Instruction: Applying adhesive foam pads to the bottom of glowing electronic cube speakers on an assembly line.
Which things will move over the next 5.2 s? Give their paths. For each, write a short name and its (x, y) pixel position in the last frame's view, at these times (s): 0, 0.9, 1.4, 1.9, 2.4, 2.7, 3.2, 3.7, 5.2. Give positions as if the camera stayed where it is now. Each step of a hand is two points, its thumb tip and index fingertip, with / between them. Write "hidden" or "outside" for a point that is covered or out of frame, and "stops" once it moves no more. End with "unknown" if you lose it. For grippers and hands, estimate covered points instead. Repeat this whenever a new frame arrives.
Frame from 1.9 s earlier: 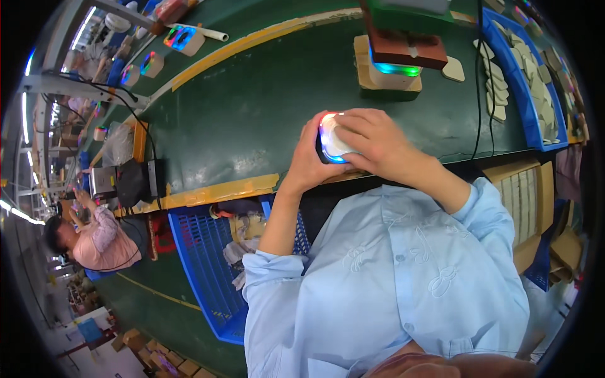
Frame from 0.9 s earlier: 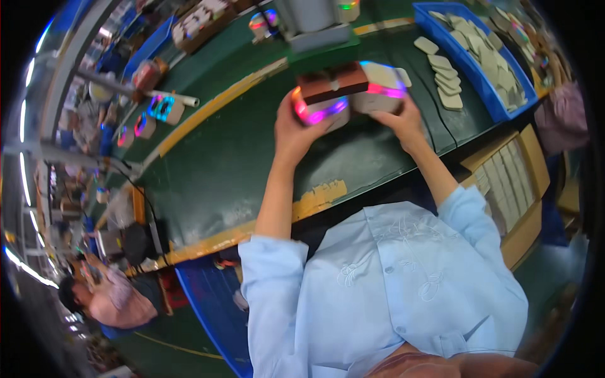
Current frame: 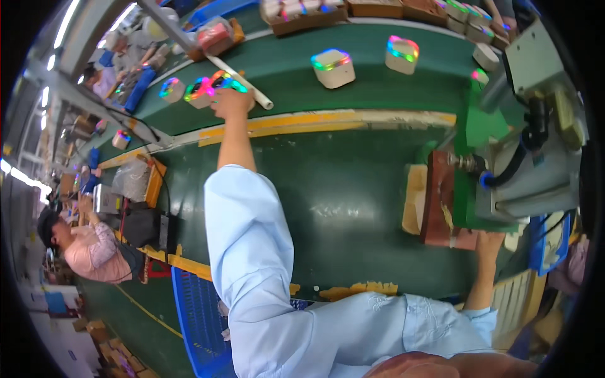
glowing cube speaker: hidden (438, 219) (438, 219) (438, 219) (404, 220) (350, 130) (419, 74) stops
glowing cube speaker: (230, 89) (383, 263) (380, 258) (402, 268) (458, 199) (441, 198) (415, 196) hidden (435, 203)
glowing cube speaker: (199, 93) (199, 93) (199, 93) (199, 93) (199, 93) (199, 93) (235, 94) (350, 198) (485, 238)
white square pad: hidden hidden hidden hidden (396, 200) (342, 116) (348, 55) stops
white square pad: hidden (471, 230) (390, 271) (408, 275) (474, 204) hidden hidden hidden hidden
white square pad: hidden hidden hidden hidden hidden hidden hidden (436, 265) (491, 211)
left hand: (252, 91)/(215, 92) (376, 285)/(385, 242) (378, 284)/(377, 233) (391, 301)/(394, 250) (396, 232)/(376, 180) (354, 141)/(330, 110) (252, 88)/(214, 95) (340, 189)/(327, 150) (442, 217)/(432, 169)
right hand: (480, 220)/(483, 215) (462, 240)/(479, 217) (392, 283)/(389, 262) (400, 304)/(420, 249) (455, 230)/(473, 196) (445, 233)/(470, 200) (473, 228)/(478, 216) (427, 276)/(442, 253) (466, 237)/(480, 217)

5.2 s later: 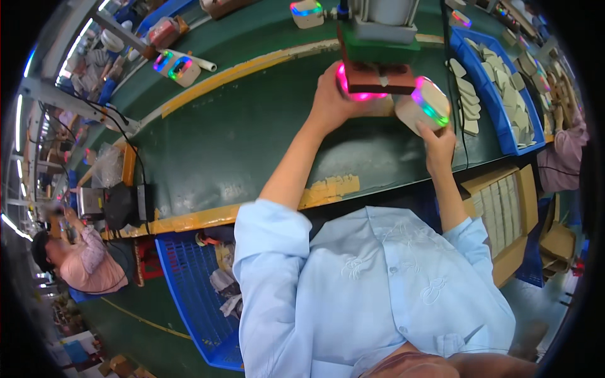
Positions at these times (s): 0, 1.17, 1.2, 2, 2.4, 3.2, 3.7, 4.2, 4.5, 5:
glowing cube speaker: (364, 92) outside outside outside hidden hidden hidden hidden hidden hidden
glowing cube speaker: (423, 106) (353, 97) (353, 97) (353, 97) (353, 97) (353, 97) (353, 97) (353, 97) (315, 99) (234, 12)
glowing cube speaker: (184, 71) (185, 68) (188, 66) (350, 161) (357, 158) (357, 159) (352, 157) (418, 137) (390, 98) (386, 99)
white square pad: (433, 98) hidden hidden hidden hidden hidden hidden hidden (304, 99) (248, 9)
white square pad: hidden (422, 89) (422, 89) (433, 112) (404, 131) (355, 150) (355, 149) (428, 128) hidden hidden
left hand: (375, 101)/(353, 67) (195, 72)/(179, 56) (195, 71)/(178, 55) (351, 190)/(335, 131) (356, 189)/(339, 135) (358, 187)/(348, 142) (358, 187)/(345, 137) (362, 123)/(324, 76) (326, 119)/(288, 85) (218, 41)/(192, 37)
right hand: (415, 125)/(426, 109) (427, 117)/(439, 91) (423, 125)/(435, 96) (426, 120)/(428, 108) (414, 149)/(408, 125) (368, 189)/(357, 158) (366, 195)/(353, 150) (409, 166)/(424, 132) (383, 122)/(401, 84) (428, 135)/(432, 117)

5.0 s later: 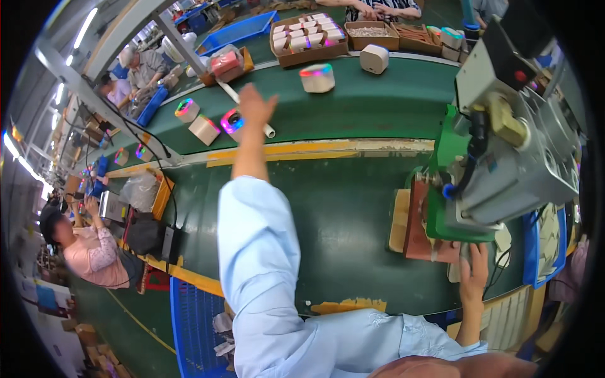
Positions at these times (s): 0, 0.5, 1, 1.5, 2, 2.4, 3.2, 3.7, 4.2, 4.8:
glowing cube speaker: (439, 240) (435, 241) (430, 243) (430, 243) (423, 234) (320, 126) (354, 88) stops
glowing cube speaker: (233, 123) (254, 141) (370, 290) (369, 290) (472, 246) hidden hidden (427, 253) (427, 253) (350, 201)
glowing cube speaker: (204, 129) (204, 129) (204, 129) (204, 129) (204, 129) (204, 129) (309, 218) (359, 312) (401, 319) (433, 242)
white square pad: hidden hidden hidden hidden hidden (320, 117) hidden hidden hidden (354, 81)
white square pad: (465, 257) (436, 270) (385, 319) (370, 306) (483, 251) hidden hidden hidden hidden (352, 195)
white square pad: hidden hidden hidden hidden hidden hidden (441, 277) (363, 290) (404, 297) hidden
left hand: (278, 98)/(251, 86) (264, 149)/(240, 129) (368, 306)/(359, 255) (370, 301)/(358, 254) (426, 244)/(425, 207) (336, 136)/(308, 116) (314, 222)/(298, 183) (361, 308)/(356, 260) (381, 322)/(389, 265) (356, 209)/(339, 172)
right hand: (463, 262)/(472, 243) (429, 279)/(446, 259) (377, 304)/(389, 281) (366, 312)/(381, 272) (455, 258)/(478, 238) (464, 252)/(483, 234) (436, 290)/(442, 268) (362, 305)/(358, 281) (392, 326)/(422, 275) (432, 243)/(443, 207)

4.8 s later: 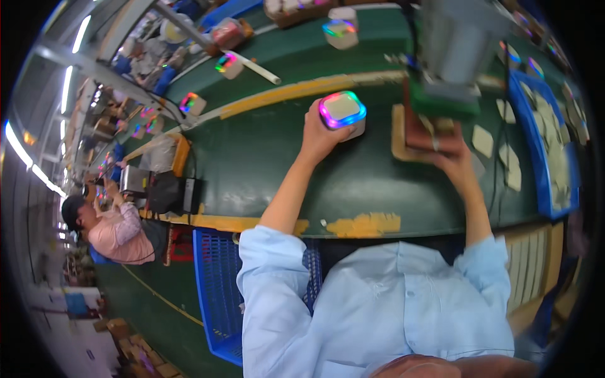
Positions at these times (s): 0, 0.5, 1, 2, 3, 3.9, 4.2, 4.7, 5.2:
glowing cube speaker: (342, 114) (350, 34) (350, 34) (350, 34) (350, 34) (350, 34) (350, 34) hidden hidden
glowing cube speaker: (430, 151) (414, 137) (414, 137) (414, 137) (353, 117) (310, 41) stops
glowing cube speaker: (229, 65) (219, 68) (232, 73) (360, 199) (427, 149) (412, 143) stops
glowing cube speaker: (193, 104) (193, 104) (193, 104) (193, 104) (193, 104) (240, 87) (348, 174) (402, 210) (400, 206)
white square pad: (342, 107) (350, 27) (350, 27) (350, 27) (350, 27) (350, 27) (350, 27) hidden hidden
white square pad: hidden hidden hidden hidden (353, 108) (297, 36) (297, 36) hidden hidden
white square pad: (477, 166) hidden hidden (366, 193) hidden hidden hidden hidden hidden
white square pad: (482, 141) (482, 141) (482, 141) (482, 141) (482, 141) (471, 163) (467, 171) (456, 187) (405, 204)
left hand: (353, 129)/(333, 100) (245, 65)/(230, 59) (240, 73)/(219, 69) (371, 220)/(359, 169) (363, 137)/(342, 101) (251, 92)/(231, 84) (336, 203)/(336, 149) (389, 236)/(386, 178) (395, 234)/(390, 175)
right hand: (433, 160)/(439, 127) (497, 174)/(498, 171) (478, 193)/(494, 172) (374, 213)/(364, 187) (428, 157)/(439, 125) (488, 150)/(485, 152) (479, 163)/(465, 159) (449, 203)/(461, 180) (400, 229)/(408, 195)

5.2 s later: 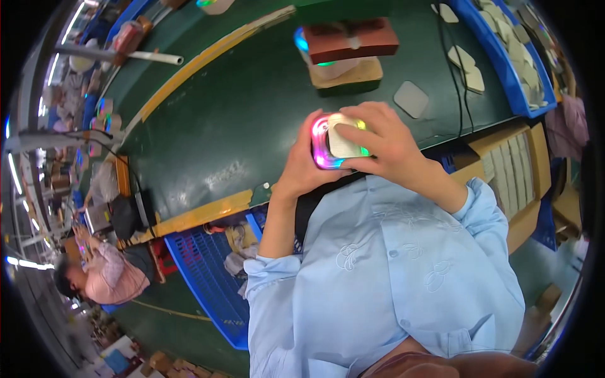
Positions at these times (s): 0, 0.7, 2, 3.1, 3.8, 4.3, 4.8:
glowing cube speaker: (331, 62) (331, 62) (331, 62) (180, 62) outside stops
glowing cube speaker: (337, 142) (329, 149) (333, 146) (373, 59) (373, 59) (335, 73) (335, 7)
white square pad: (346, 137) (332, 142) (333, 145) hidden hidden hidden hidden
stack of white pads: hidden hidden hidden hidden (489, 197) (483, 182) (488, 197)
left hand: (349, 173)/(321, 111) (352, 172)/(318, 113) (325, 148)/(308, 115) (189, 65)/(176, 60) (281, 131)/(264, 111) (333, 85)/(312, 49) (268, 7)/(255, 1)
right hand: (350, 166)/(344, 126) (341, 184)/(322, 136) (348, 179)/(340, 124) (379, 135)/(385, 91) (477, 194)/(485, 192) (476, 190)/(481, 183) (487, 199)/(485, 195)

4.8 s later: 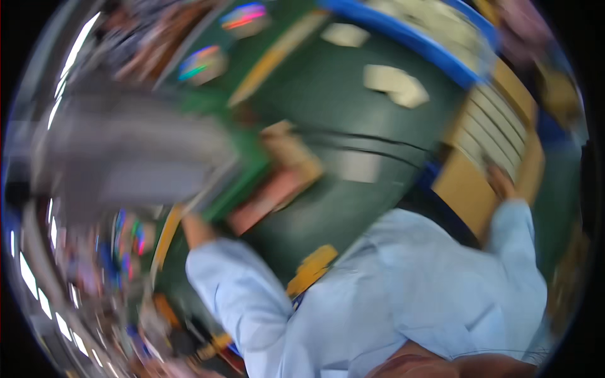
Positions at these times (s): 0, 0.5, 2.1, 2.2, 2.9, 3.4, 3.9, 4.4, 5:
glowing cube speaker: (247, 129) (214, 70) hidden hidden hidden hidden hidden hidden hidden
stack of white pads: (490, 166) (482, 148) (388, 97) stops
stack of white pads: hidden hidden (465, 170) (465, 171) (484, 168) (397, 121) stops
stack of white pads: hidden hidden (476, 144) (476, 144) (476, 144) (476, 144) (458, 144) (473, 151) (454, 91)
left hand: (208, 116)/(194, 115) (329, 215)/(324, 198) (356, 168)/(354, 147) (356, 168)/(354, 147) (360, 168)/(357, 145) (394, 157)/(373, 119) (387, 154)/(379, 129) (382, 155)/(375, 132) (404, 156)/(393, 116)
right hand: (489, 169)/(486, 165) (490, 163)/(488, 140) (470, 179)/(467, 168) (472, 178)/(469, 167) (487, 177)/(487, 170) (463, 131)/(458, 108) (455, 144)/(466, 149) (475, 157)/(475, 152) (478, 109)/(463, 93)

